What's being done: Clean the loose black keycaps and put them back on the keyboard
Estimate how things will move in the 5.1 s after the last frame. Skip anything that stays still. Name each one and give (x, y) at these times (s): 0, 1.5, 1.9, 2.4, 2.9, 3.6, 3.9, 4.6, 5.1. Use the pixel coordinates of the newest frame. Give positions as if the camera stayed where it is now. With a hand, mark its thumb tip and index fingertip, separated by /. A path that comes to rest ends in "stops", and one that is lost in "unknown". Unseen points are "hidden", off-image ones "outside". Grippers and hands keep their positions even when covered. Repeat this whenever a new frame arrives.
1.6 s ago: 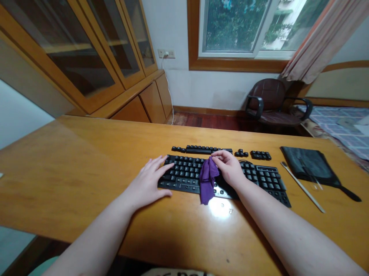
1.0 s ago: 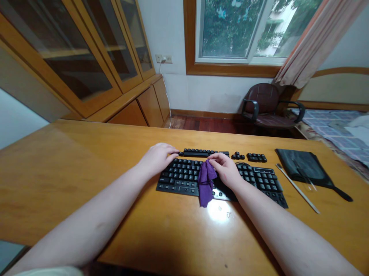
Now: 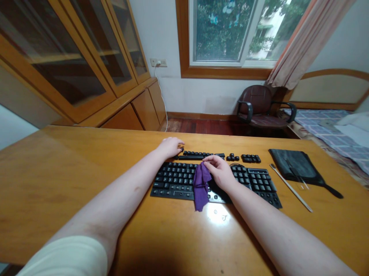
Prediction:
purple cloth: (201, 186) (199, 186) (198, 191) (197, 192) (197, 191) (198, 191) (199, 188) (198, 191) (198, 194)
black keycap: (182, 149) (190, 173) (191, 177) (192, 176) (192, 177) (192, 179) (192, 175) (191, 174) (193, 181)
left hand: (181, 150)/(184, 145) (189, 177)/(188, 173) (192, 180)/(188, 178) (192, 179)/(189, 176) (190, 179)/(191, 173) (190, 181)/(193, 176) (189, 179)/(190, 173) (187, 177)/(190, 171) (193, 185)/(188, 181)
right hand: (204, 163)/(203, 162) (197, 172)/(195, 166) (193, 180)/(190, 173) (194, 178)/(189, 173) (193, 177)/(189, 173) (195, 177)/(194, 180) (198, 171)/(195, 173) (194, 176)/(190, 174) (194, 182)/(188, 180)

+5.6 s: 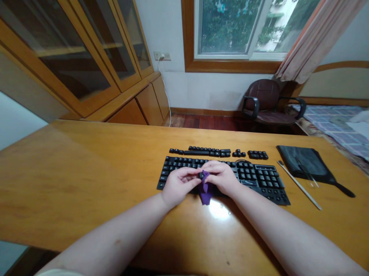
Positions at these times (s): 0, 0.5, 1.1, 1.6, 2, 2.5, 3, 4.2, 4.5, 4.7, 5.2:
purple cloth: (205, 189) (205, 187) (207, 181) stops
black keycap: (201, 176) (201, 174) (198, 175) (187, 169) (180, 177) (178, 179) (178, 179) hidden hidden hidden hidden
black keycap: (190, 148) (190, 148) (190, 148) (190, 148) (190, 148) (190, 148) (190, 148) (190, 148) (190, 148) (192, 146) (201, 152)
left hand: (201, 180)/(201, 173) (200, 176)/(203, 169) (201, 180)/(200, 170) (184, 173)/(187, 168) (178, 180)/(181, 176) (176, 182)/(179, 181) (176, 181)/(179, 180) (182, 154)/(180, 158) (188, 147)/(190, 145) (190, 148)/(192, 146) (199, 156)/(201, 150)
right hand: (203, 180)/(199, 177) (203, 176)/(201, 174) (211, 161)/(208, 162) (212, 159)/(209, 162) (211, 160)/(208, 162) (211, 159)/(208, 162) (211, 160)/(208, 163) (210, 161)/(208, 164) (210, 161)/(207, 165) (210, 161)/(207, 165) (209, 161)/(216, 157)

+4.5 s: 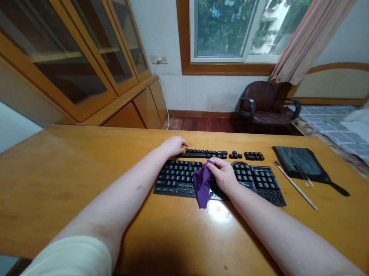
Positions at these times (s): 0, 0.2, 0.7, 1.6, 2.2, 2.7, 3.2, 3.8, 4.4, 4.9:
black keycap: (187, 150) (188, 149) (195, 155) (196, 166) (195, 165) (196, 165) stops
left hand: (185, 149)/(187, 147) (187, 151)/(189, 148) (195, 158)/(197, 152) (199, 171)/(195, 164) (194, 167)/(194, 162) (196, 168)/(196, 163) (197, 170)/(200, 167) (198, 170)/(197, 167) (196, 166)/(196, 160) (197, 167)/(199, 161)
right hand: (207, 164)/(204, 167) (206, 164)/(204, 167) (205, 164)/(212, 159) (207, 164)/(204, 159) (207, 160)/(205, 158) (203, 170)/(204, 162) (201, 171)/(201, 166) (202, 168)/(202, 167) (202, 168)/(201, 164) (204, 167)/(200, 160)

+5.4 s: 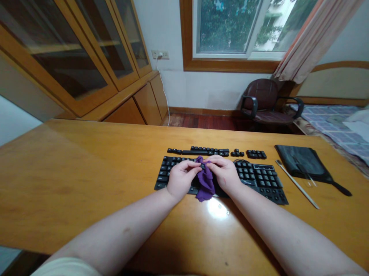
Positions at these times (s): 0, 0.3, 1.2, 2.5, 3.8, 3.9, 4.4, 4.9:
purple cloth: (205, 180) (203, 179) (204, 179) (210, 173) stops
black keycap: (202, 166) (202, 165) (202, 166) (202, 167) (180, 180) stops
left hand: (200, 167)/(200, 165) (198, 167)/(200, 164) (199, 168)/(202, 163) (201, 170)/(202, 164) (181, 183)/(181, 180) stops
right hand: (205, 165)/(202, 164) (202, 169)/(199, 162) (204, 165)/(202, 162) (213, 156)/(211, 154) stops

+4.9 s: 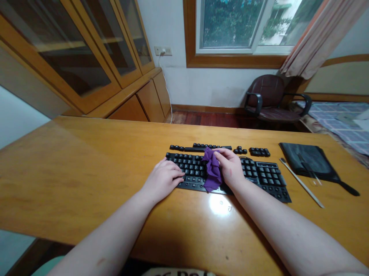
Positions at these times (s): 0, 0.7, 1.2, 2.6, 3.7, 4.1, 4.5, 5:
black keycap: (195, 145) (195, 145) (195, 145) (206, 162) (203, 161) stops
left hand: (183, 178)/(184, 175) (181, 181)/(182, 177) (188, 144)/(188, 144) (204, 167)/(207, 162) (200, 164)/(201, 159) (200, 164)/(203, 161) (200, 164)/(203, 159) (198, 161)/(200, 159)
right hand: (215, 153)/(213, 151) (216, 152)/(214, 150) (216, 153)/(213, 151) (212, 157)/(207, 150) (203, 167)/(203, 160) (204, 165)/(204, 161) (206, 162)/(203, 161) (207, 160)/(202, 157)

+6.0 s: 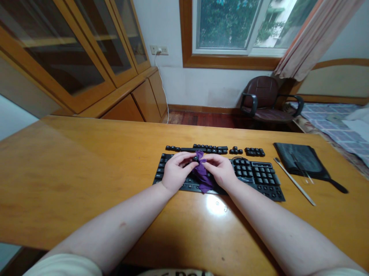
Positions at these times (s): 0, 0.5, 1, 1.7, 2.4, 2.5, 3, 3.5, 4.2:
black keycap: (196, 159) (199, 161) (199, 161) (196, 158) (187, 177) (187, 179) (185, 178) (185, 178) hidden
left hand: (196, 162)/(196, 155) (196, 163)/(192, 148) (196, 164)/(195, 152) (194, 162)/(195, 154) (183, 178)/(188, 177) (184, 183)/(188, 181) (184, 182)/(186, 181) (184, 181)/(184, 184) (182, 185)/(185, 186)
right hand: (202, 164)/(202, 161) (199, 166)/(199, 158) (200, 165)/(201, 161) (201, 163)/(201, 161) (210, 153)/(209, 152) stops

